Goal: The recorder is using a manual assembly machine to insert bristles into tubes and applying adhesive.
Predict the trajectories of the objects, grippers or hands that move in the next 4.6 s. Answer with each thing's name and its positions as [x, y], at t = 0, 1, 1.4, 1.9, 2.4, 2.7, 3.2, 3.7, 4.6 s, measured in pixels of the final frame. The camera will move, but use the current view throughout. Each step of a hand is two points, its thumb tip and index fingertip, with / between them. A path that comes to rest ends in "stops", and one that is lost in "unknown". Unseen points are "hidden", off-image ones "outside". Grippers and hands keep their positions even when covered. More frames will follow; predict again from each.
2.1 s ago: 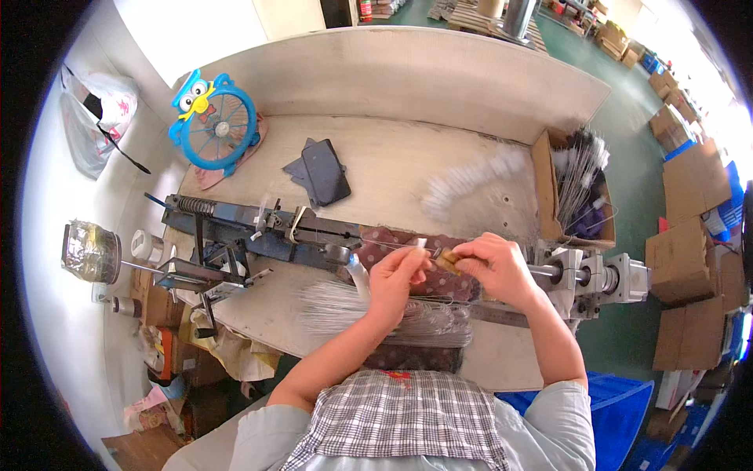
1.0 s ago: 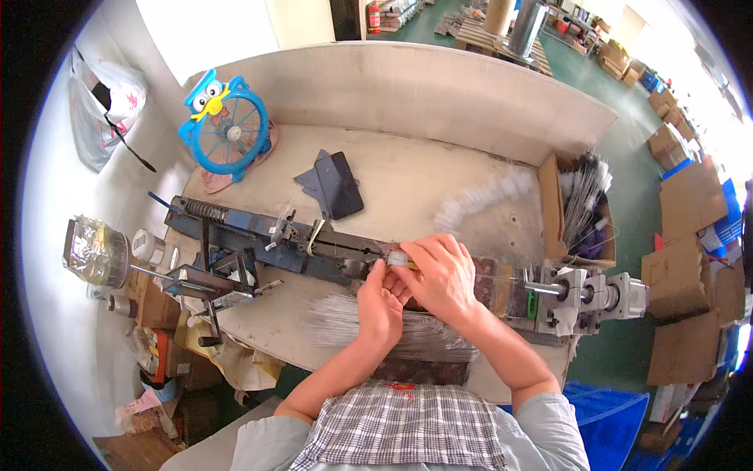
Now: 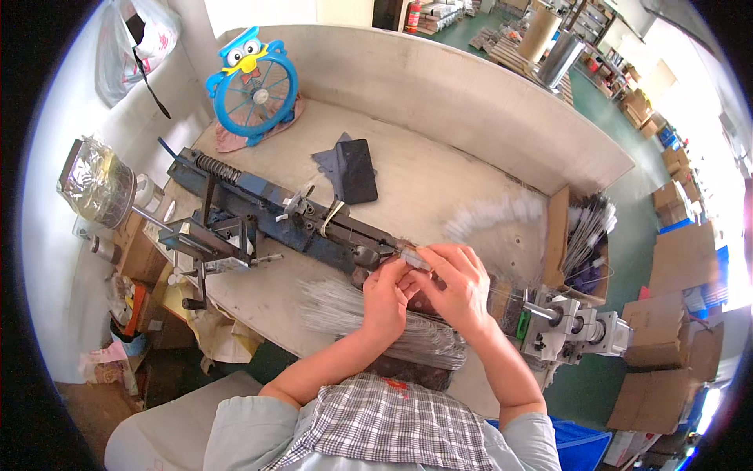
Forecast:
white lever handle: [415, 285] [415, 285] [415, 285] [415, 285] [415, 285] [432, 296] [371, 271] [371, 271] [389, 289]
white-bristled wire brush: [413, 258] [419, 264] [446, 260] [445, 266] [445, 266] [445, 266] [445, 266] hidden hidden
black crank handle: [195, 300] [195, 300] [195, 300] [176, 295] [205, 302] stops
left hand: [397, 261]/[408, 259] [371, 252]/[409, 254] [391, 274]/[397, 266] [173, 279]/[186, 284] [302, 287]/[314, 278] [409, 271]/[420, 282] [466, 327]/[469, 329] [496, 273]/[500, 266] [392, 286]/[372, 294]
right hand: [421, 274]/[425, 252] [441, 287]/[445, 278] [468, 288]/[471, 277] [451, 321]/[453, 318] [471, 335]/[464, 321] [472, 333]/[472, 326] [563, 296]/[561, 284] [513, 285]/[513, 284] [401, 255]/[404, 253]

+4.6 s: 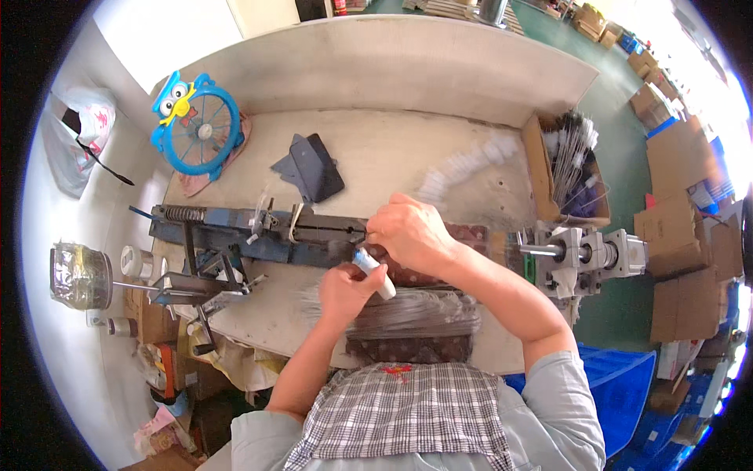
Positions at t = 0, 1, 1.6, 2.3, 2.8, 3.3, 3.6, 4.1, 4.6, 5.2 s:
brass bristle clamp: hidden [406, 250] [412, 253] [440, 229] [424, 233] [402, 238] [395, 244] [395, 234] hidden hidden
white-bristled wire brush: hidden hidden [265, 277] [405, 252] [384, 231] [385, 234] [385, 234] [382, 235] [386, 235] [389, 233]
left hand: [383, 268]/[368, 281] [247, 303]/[257, 302] [258, 282]/[272, 279] [398, 263]/[404, 264] [387, 242]/[396, 241] [382, 240]/[399, 245] [364, 238]/[391, 236] [381, 241]/[387, 236] stops
right hand: [378, 236]/[380, 233] [413, 260]/[417, 249] [419, 261]/[423, 252] [456, 234]/[452, 221] [443, 235]/[441, 224] [404, 231]/[402, 228] [393, 246]/[392, 224] [409, 246]/[404, 232] [408, 247]/[400, 231] [400, 247]/[394, 222]

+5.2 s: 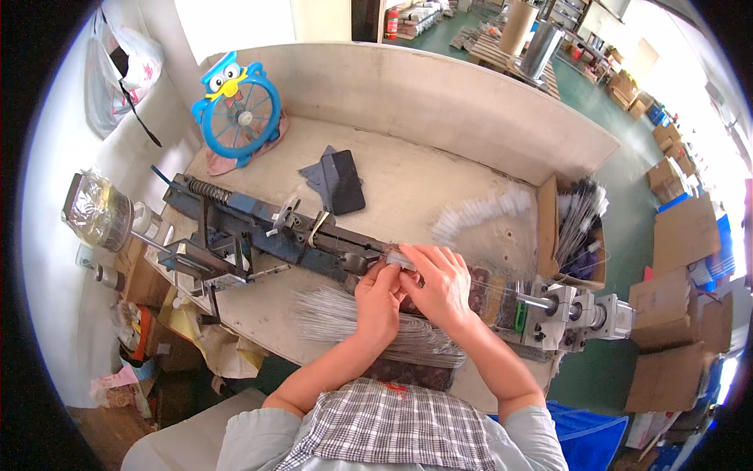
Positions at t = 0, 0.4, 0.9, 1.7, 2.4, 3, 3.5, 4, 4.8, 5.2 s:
white lever handle: [373, 290] [373, 290] [373, 290] [373, 290] [373, 290] [393, 299] [333, 273] [333, 273] [330, 274] [380, 293]
white-bristled wire brush: [400, 259] [394, 259] [394, 258] [403, 262] [414, 265] [414, 265] [414, 265] [409, 264] hidden hidden
black crank handle: [211, 316] [211, 316] [211, 316] [211, 316] [184, 315] [199, 319] stops
left hand: [393, 267]/[400, 259] [393, 266]/[397, 259] [392, 264]/[398, 258] [366, 263]/[393, 258] [179, 303]/[188, 300] [396, 286]/[400, 291] [386, 295]/[404, 316] [495, 286]/[496, 280] [342, 288]/[352, 291] [383, 289]/[367, 299]
right hand: [407, 274]/[408, 250] [412, 273]/[410, 259] [410, 273]/[407, 259] [432, 282]/[431, 272] [462, 329]/[452, 316] [466, 334]/[462, 322] [559, 288]/[557, 270] [525, 274]/[523, 268] [386, 266]/[386, 261] [391, 262]/[391, 257]

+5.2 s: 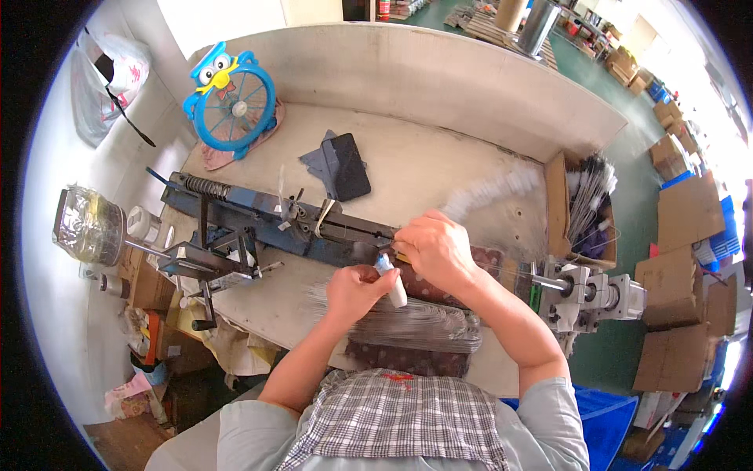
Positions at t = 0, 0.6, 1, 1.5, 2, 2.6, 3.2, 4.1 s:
brass bristle clamp: [402, 256] [397, 259] [414, 271] [438, 266] [463, 260] [411, 236] [422, 252] hidden
white lever handle: [392, 281] [371, 272] [380, 280] stops
white-bristled wire brush: hidden hidden hidden [327, 278] [443, 254] [403, 242] [406, 243] [396, 243]
left hand: [394, 275]/[377, 286] [387, 281]/[373, 274] [256, 275]/[265, 277] [319, 282]/[325, 285] [444, 263]/[450, 261] [403, 250]/[413, 254] [381, 242]/[404, 242] [405, 250]/[408, 244]
right hand: [401, 247]/[401, 243] [412, 267]/[407, 252] [432, 277]/[420, 264] [455, 266]/[447, 254] [477, 264]/[475, 252] [428, 240]/[429, 232] [417, 253]/[420, 237] [422, 261]/[417, 246]

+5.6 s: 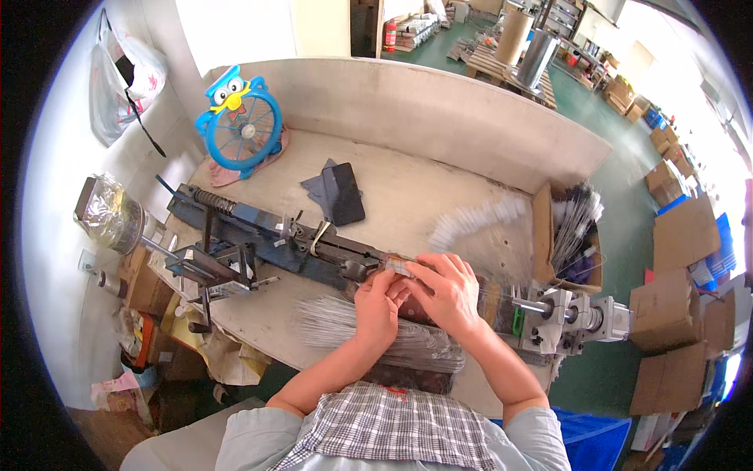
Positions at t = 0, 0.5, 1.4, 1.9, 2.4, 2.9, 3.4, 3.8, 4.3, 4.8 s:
white lever handle: [383, 299] [383, 299] [383, 299] [383, 299] [383, 299] [383, 299] [383, 299] [344, 286] [358, 295] [358, 295]
white-bristled wire brush: [399, 267] [395, 266] [398, 267] [412, 266] [417, 273] [417, 273] [417, 273] [417, 273] hidden hidden
folded metal wire: hidden hidden hidden hidden hidden hidden hidden [434, 321] [514, 235] [460, 265]
left hand: [387, 271]/[394, 268] [388, 272]/[394, 268] [371, 267]/[395, 264] [372, 271]/[397, 267] [205, 306]/[216, 308] [256, 311]/[259, 305] [333, 311]/[329, 298] [339, 268]/[357, 289] [489, 303]/[491, 295] [470, 300]/[479, 292]
right hand: [412, 283]/[413, 266] [409, 280]/[407, 264] [426, 285]/[426, 271] [432, 289]/[431, 274] [412, 324]/[413, 319] [443, 325]/[445, 323] [460, 332]/[456, 321] [467, 332]/[463, 322] [530, 283]/[526, 269] [497, 289]/[500, 287]

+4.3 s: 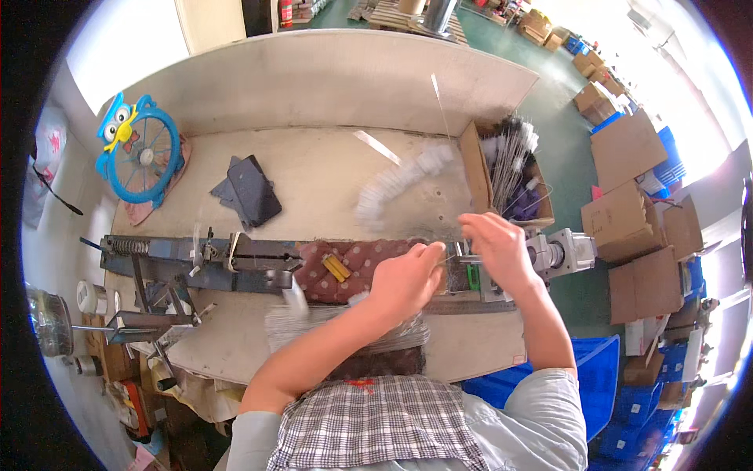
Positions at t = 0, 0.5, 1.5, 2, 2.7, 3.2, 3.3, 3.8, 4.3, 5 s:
brass bristle clamp: [337, 267] [337, 267] [337, 267] [337, 267] [337, 267] [337, 267] [337, 267] [337, 267] [361, 283] [385, 253]
white lever handle: [295, 299] [295, 299] [314, 297] [304, 294] stops
white bristle tuft: hidden hidden hidden hidden hidden hidden hidden hidden [209, 312] [356, 256]
folded metal wire: [445, 188] [397, 233] [409, 256] [375, 261] stops
bunch of finished white brushes: [402, 179] [402, 179] [402, 179] [401, 185] [443, 154] [429, 156] stops
left hand: [436, 267]/[435, 258] [415, 267]/[423, 256] [314, 286]/[311, 298] [326, 300]/[314, 297] [250, 340]/[245, 333] [245, 341]/[239, 332] [241, 337]/[236, 329] [216, 331]/[221, 327] [207, 315]/[215, 317] [354, 265]/[361, 264]
right hand: [476, 237]/[467, 222] [441, 250]/[443, 246] [309, 262]/[312, 259] [413, 225]/[418, 213] [455, 182]/[462, 188] [459, 188]/[467, 194] [452, 181]/[468, 181] [350, 291]/[339, 283] [366, 284]/[365, 273] [396, 255]/[391, 242]

